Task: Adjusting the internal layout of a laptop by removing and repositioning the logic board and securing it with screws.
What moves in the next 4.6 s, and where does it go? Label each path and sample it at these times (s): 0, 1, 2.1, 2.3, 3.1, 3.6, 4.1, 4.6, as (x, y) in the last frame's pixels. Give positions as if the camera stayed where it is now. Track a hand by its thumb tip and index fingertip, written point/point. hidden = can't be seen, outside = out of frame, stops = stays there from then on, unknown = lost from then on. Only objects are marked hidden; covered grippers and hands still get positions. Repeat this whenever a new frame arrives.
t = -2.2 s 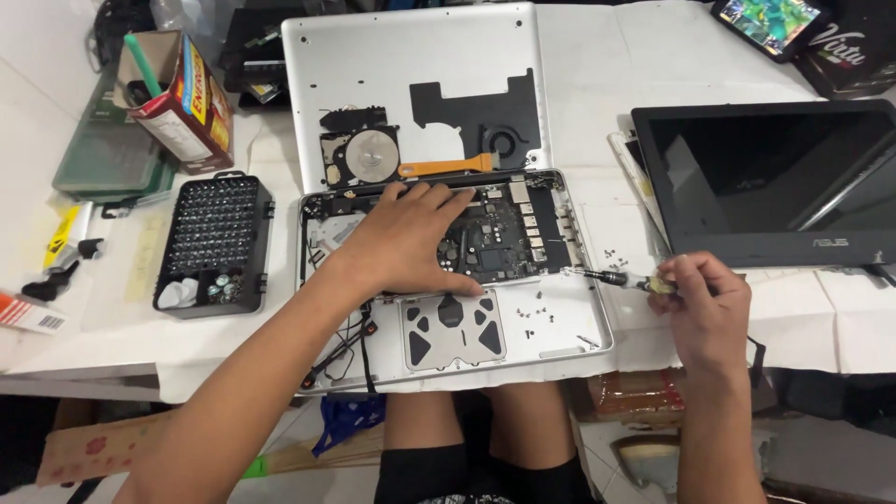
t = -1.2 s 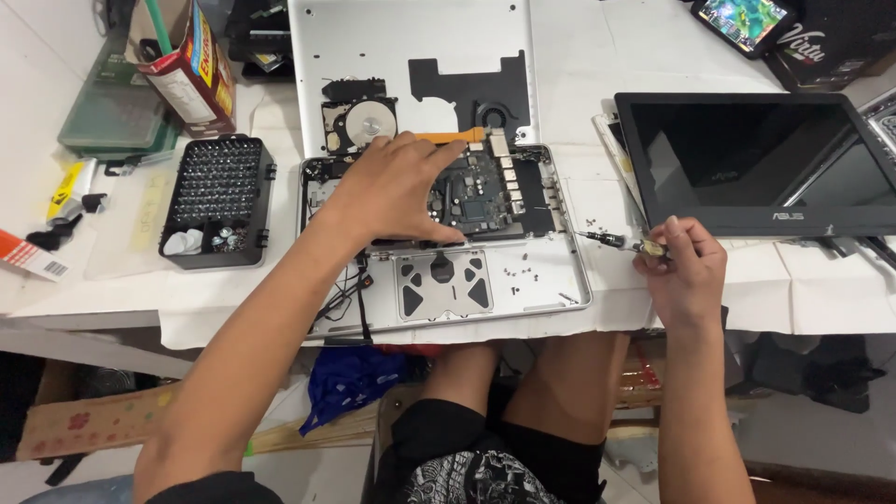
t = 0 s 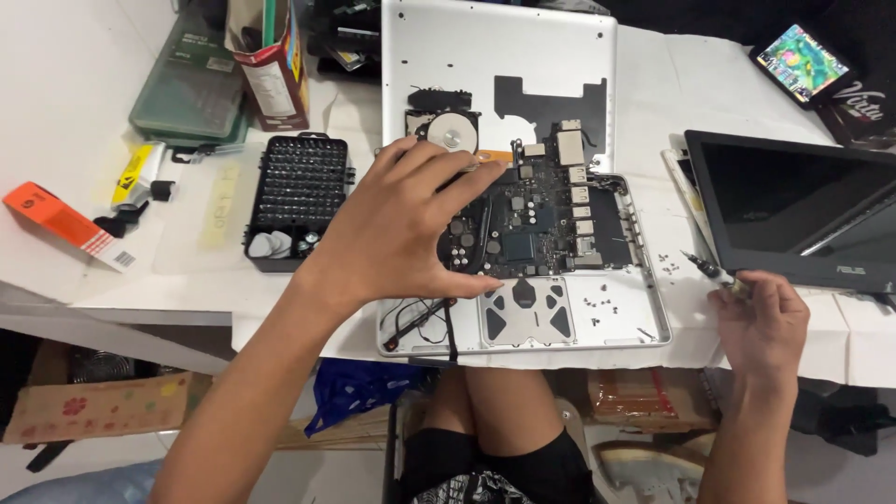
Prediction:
black laptop logic board: (501, 207) (544, 118) (560, 159) (573, 166) (535, 74) (548, 83) (512, 79) (505, 104)
black and white precision screwdriver: (728, 281) (668, 55) (713, 123) (708, 137) (612, 155) (620, 169) (602, 174) (598, 173)
left hand: (494, 290)/(501, 170) (546, 190)/(571, 78) (559, 170)/(557, 175) (534, 189)/(549, 158) (521, 106)/(524, 86) (524, 115)/(525, 92) (518, 103)/(516, 102) (513, 164)/(516, 132)
right hand: (765, 281)/(745, 281) (637, 114)/(640, 118) (617, 163)/(656, 161) (620, 170)/(652, 171) (611, 164)/(627, 149) (625, 188)/(643, 156) (612, 184)/(626, 165) (602, 190)/(615, 165)

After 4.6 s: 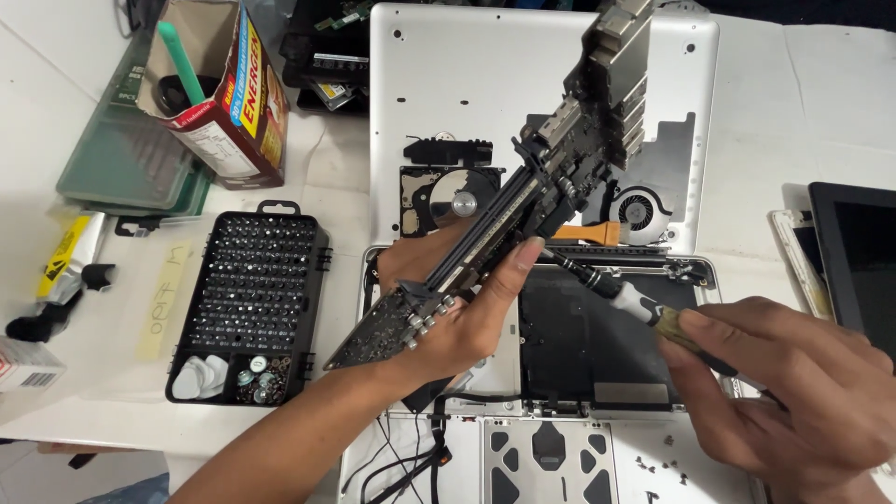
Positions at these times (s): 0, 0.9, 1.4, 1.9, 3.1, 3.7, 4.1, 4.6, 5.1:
black laptop logic board: (521, 196) (517, 201) (535, 232) (538, 225) (550, 237) (549, 239) (573, 248) (568, 249) (575, 253)
black and white precision screwdriver: (661, 318) (660, 320) (648, 347) (650, 343) (649, 342) (674, 353) (671, 357) (667, 348) (673, 343)
left hand: (528, 286)/(534, 239) (533, 251)/(530, 229) (529, 271)/(524, 254) (530, 266)/(523, 254) (538, 268)/(536, 267) (542, 287)/(541, 284) (532, 272)/(529, 247) (535, 274)/(527, 240) (540, 272)/(530, 238)
right hand: (666, 344)/(692, 316) (671, 341)/(696, 323) (644, 385)/(678, 329) (627, 370)/(673, 327) (661, 350)/(685, 350) (659, 366)/(701, 354) (653, 375)/(701, 354) (676, 353)/(685, 332) (693, 319)/(685, 331)

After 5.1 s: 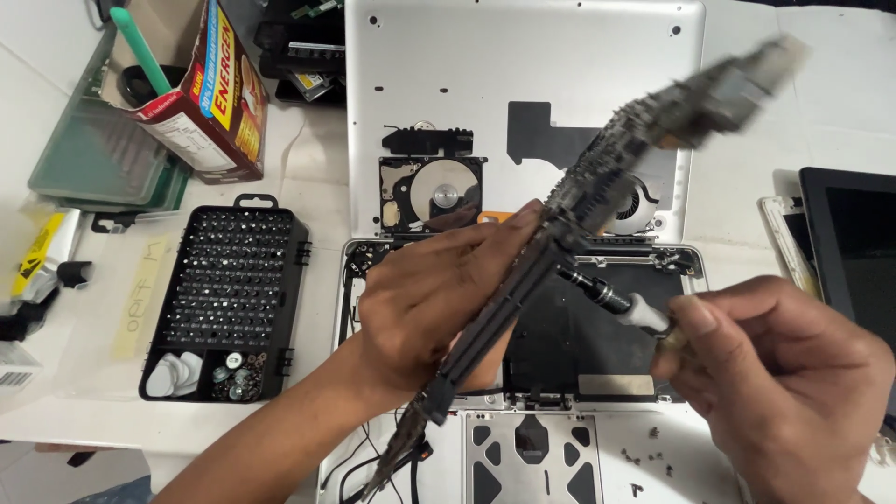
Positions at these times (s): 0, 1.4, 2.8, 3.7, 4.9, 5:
black laptop logic board: (560, 238) (585, 279) (587, 318) (596, 326) (588, 331) (588, 331)
black and white precision screwdriver: (665, 330) (858, 438) (828, 461) (785, 327) (731, 283) (730, 282)
left hand: (526, 259)/(513, 222) (631, 297)/(546, 326) (533, 255)/(462, 241) (580, 324)/(539, 253) (593, 289)/(596, 286) (590, 299)/(597, 283)
right hand: (685, 305)/(678, 318) (882, 456)/(892, 437) (831, 463)/(861, 468) (792, 324)/(817, 322) (767, 270)/(774, 280) (765, 269)/(774, 278)

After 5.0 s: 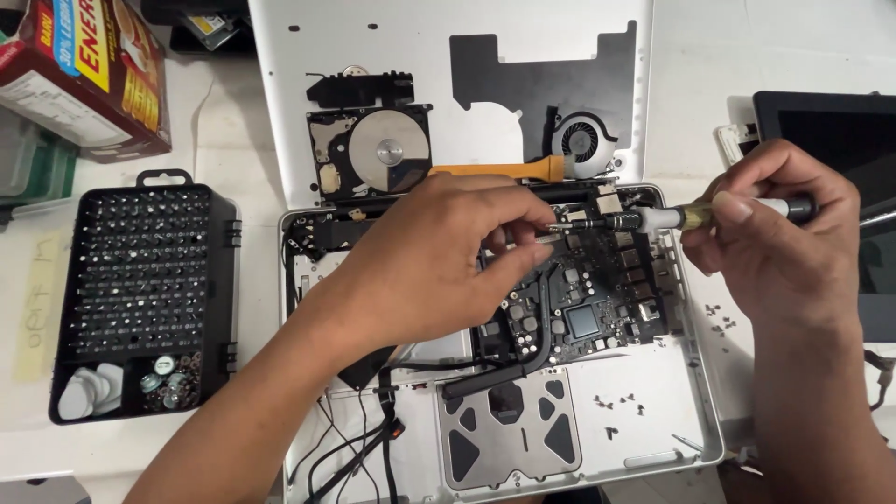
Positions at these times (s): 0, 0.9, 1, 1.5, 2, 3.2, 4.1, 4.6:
black and white precision screwdriver: (686, 217) (707, 227) (703, 228) (702, 238) (699, 236) (661, 206) (737, 201) (758, 202)
left hand: (544, 251)/(551, 233) (540, 224)/(547, 220) (548, 231)/(553, 219) (556, 239)/(562, 222) (558, 243)/(564, 222) (537, 220)/(539, 210) (554, 283)/(553, 179) (541, 291)/(539, 225)
right hand: (721, 200)/(730, 209) (749, 217)/(753, 215) (741, 224)/(747, 219) (731, 241)/(754, 227) (732, 247)/(751, 226) (702, 222)/(713, 190) (759, 200)/(869, 167) (793, 195)/outside

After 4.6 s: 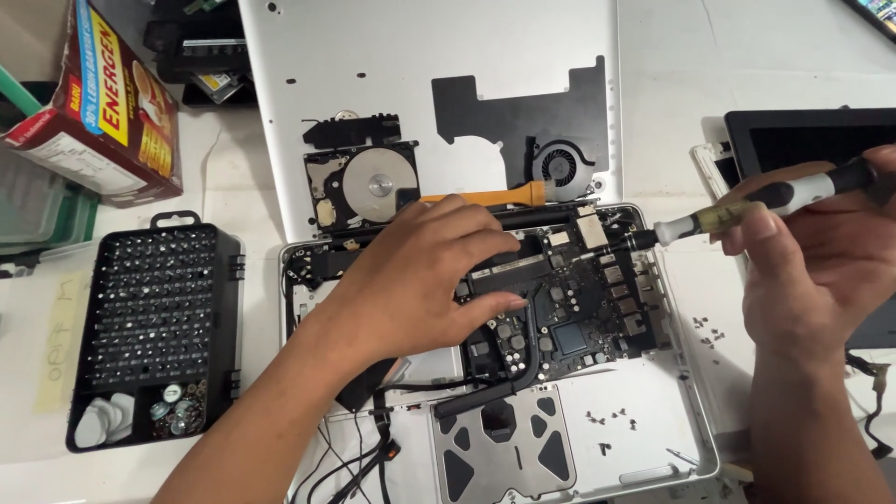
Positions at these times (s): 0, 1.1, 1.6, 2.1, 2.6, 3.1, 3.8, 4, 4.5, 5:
black and white precision screwdriver: (725, 217) (736, 199) (744, 199) (730, 221) (758, 225) (753, 210) (726, 219) (723, 220) (738, 226) (728, 251)
left hand: (522, 311)/(519, 248) (521, 307)/(517, 256) (519, 307)/(516, 258) (583, 318)/(582, 260) (552, 309)/(560, 304) (525, 307)/(548, 295) (520, 314)/(548, 314) (521, 316)/(547, 316) (521, 314)/(548, 302) (530, 304)/(551, 278)
right hand: (756, 208)/(852, 152) (739, 184)/(834, 156) (744, 186)/(848, 151) (775, 208)/(874, 174) (762, 206)/(865, 180) (753, 195)/(853, 185) (734, 223)/(806, 205) (731, 226)/(797, 206) (756, 227)/(843, 207) (776, 252)/(855, 192)

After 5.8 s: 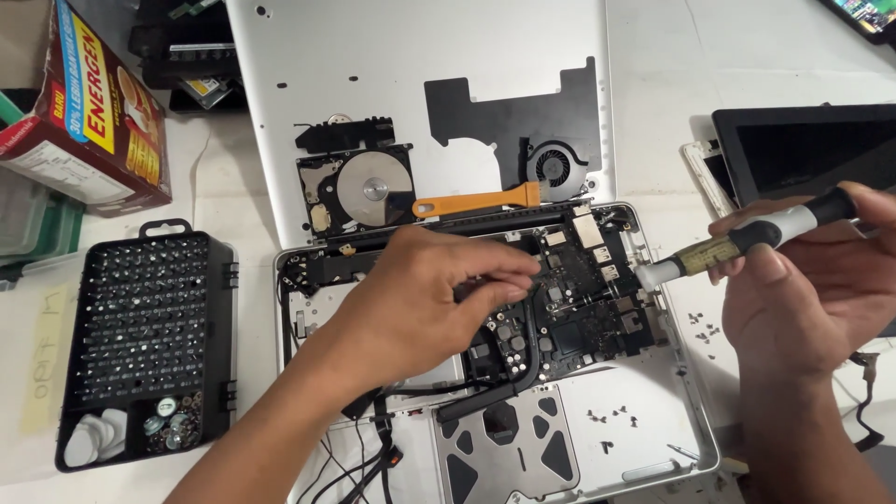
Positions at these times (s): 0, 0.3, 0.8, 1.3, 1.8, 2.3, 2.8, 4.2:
black and white precision screwdriver: (714, 253) (699, 254) (694, 253) (696, 256) (695, 257) (691, 259) (684, 254) (706, 231)
left hand: (523, 296)/(541, 269) (512, 304)/(546, 287) (523, 301)/(534, 277) (526, 292)/(543, 281) (532, 300)/(548, 296) (532, 303)/(554, 300) (530, 298)/(546, 294) (534, 275)/(545, 271)
right hand: (766, 252)/(843, 197) (739, 254)/(830, 205) (728, 253)/(818, 204) (730, 258)/(826, 208) (729, 259)/(823, 213) (726, 261)/(816, 209) (716, 251)/(804, 206) (755, 228)/(842, 188)

